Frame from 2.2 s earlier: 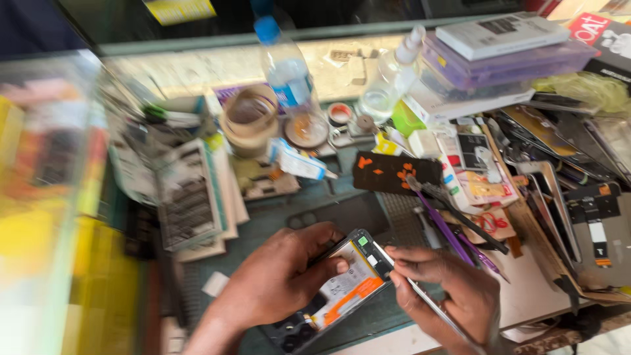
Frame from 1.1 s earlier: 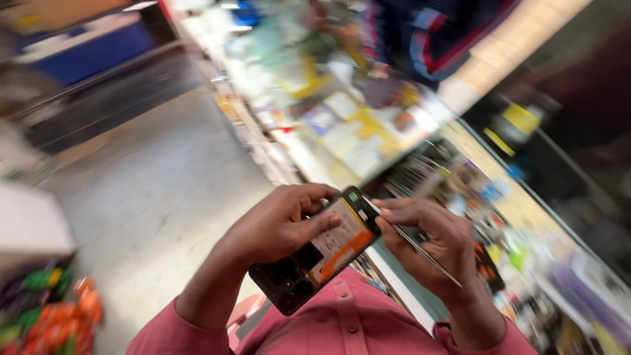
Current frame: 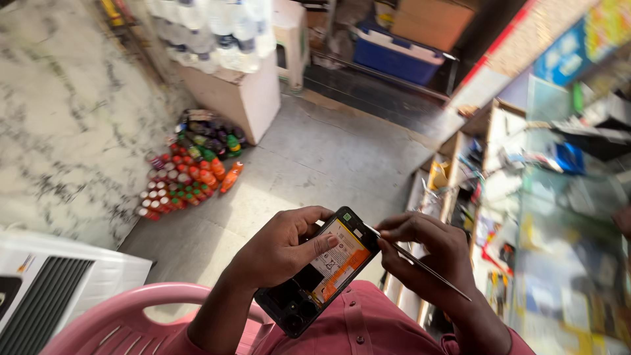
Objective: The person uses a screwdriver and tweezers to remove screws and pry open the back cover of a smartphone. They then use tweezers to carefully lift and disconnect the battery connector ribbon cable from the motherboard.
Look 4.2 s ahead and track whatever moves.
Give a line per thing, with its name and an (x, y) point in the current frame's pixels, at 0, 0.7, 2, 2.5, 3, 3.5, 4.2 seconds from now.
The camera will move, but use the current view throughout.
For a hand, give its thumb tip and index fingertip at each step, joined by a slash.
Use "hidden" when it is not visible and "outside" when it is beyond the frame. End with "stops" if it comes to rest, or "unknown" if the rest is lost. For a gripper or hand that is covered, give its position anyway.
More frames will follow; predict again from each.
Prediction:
opened black smartphone: (318, 271) (301, 225) (295, 229) (298, 219) (298, 223) (295, 217) (318, 193)
metal tweezers: (420, 264) (364, 176) (370, 176) (378, 176) (375, 176) (371, 185) (400, 187)
earphone packet: hidden hidden outside outside outside outside (87, 27)
left hand: (334, 239)/(344, 228) (305, 193)/(313, 179) (309, 202)/(312, 193) (309, 191)/(312, 186) (311, 195)/(306, 181) (312, 189)/(306, 169) (130, 85)/(134, 92)
right hand: (381, 244)/(387, 238) (330, 175)/(330, 167) (337, 182)/(328, 180) (353, 169)/(330, 172) (345, 177)/(335, 188) (330, 183)/(321, 187) (362, 172)/(345, 173)

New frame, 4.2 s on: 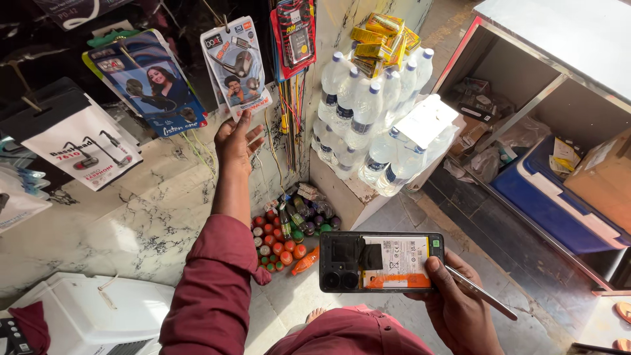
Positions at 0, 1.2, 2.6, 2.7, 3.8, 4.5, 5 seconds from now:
opened black smartphone: (382, 261) outside outside outside hidden hidden hidden
metal tweezers: (475, 290) outside outside outside hidden hidden hidden
earphone packet: (237, 68) (460, 238) outside outside outside stops
left hand: (247, 112)/(246, 116) (393, 241)/(392, 232) outside outside unknown
right hand: (435, 258)/(416, 250) outside outside outside unknown

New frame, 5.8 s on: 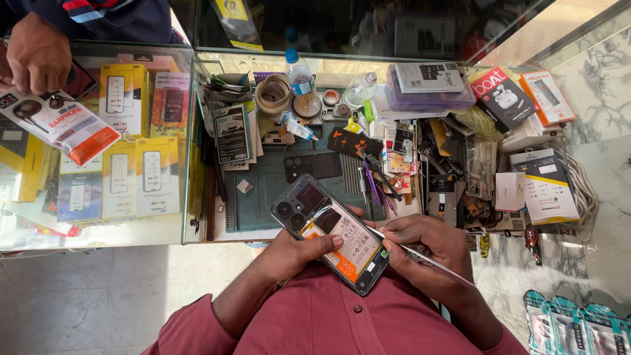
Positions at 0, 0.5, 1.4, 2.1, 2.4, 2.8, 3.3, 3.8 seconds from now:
opened black smartphone: (331, 234) (336, 241) (320, 238) (329, 234) (347, 234) (384, 238) (435, 244) (453, 243)
metal tweezers: (424, 259) (403, 251) (395, 246) (404, 247) (421, 251) (463, 260) (526, 258) (543, 252)
left hand: (342, 241)/(355, 213) (346, 248)/(352, 230) (329, 247)/(342, 219) (341, 241)/(353, 216) (358, 243)/(370, 218) (398, 246)/(407, 221) (447, 251)/(448, 236) (464, 250)/(468, 221)
right hand: (385, 243)/(388, 237) (375, 239)/(378, 229) (362, 235)/(364, 227) (370, 233)/(375, 225) (390, 237)/(394, 229) (431, 247)/(439, 237) (489, 248)/(499, 237) (515, 239)/(498, 221)

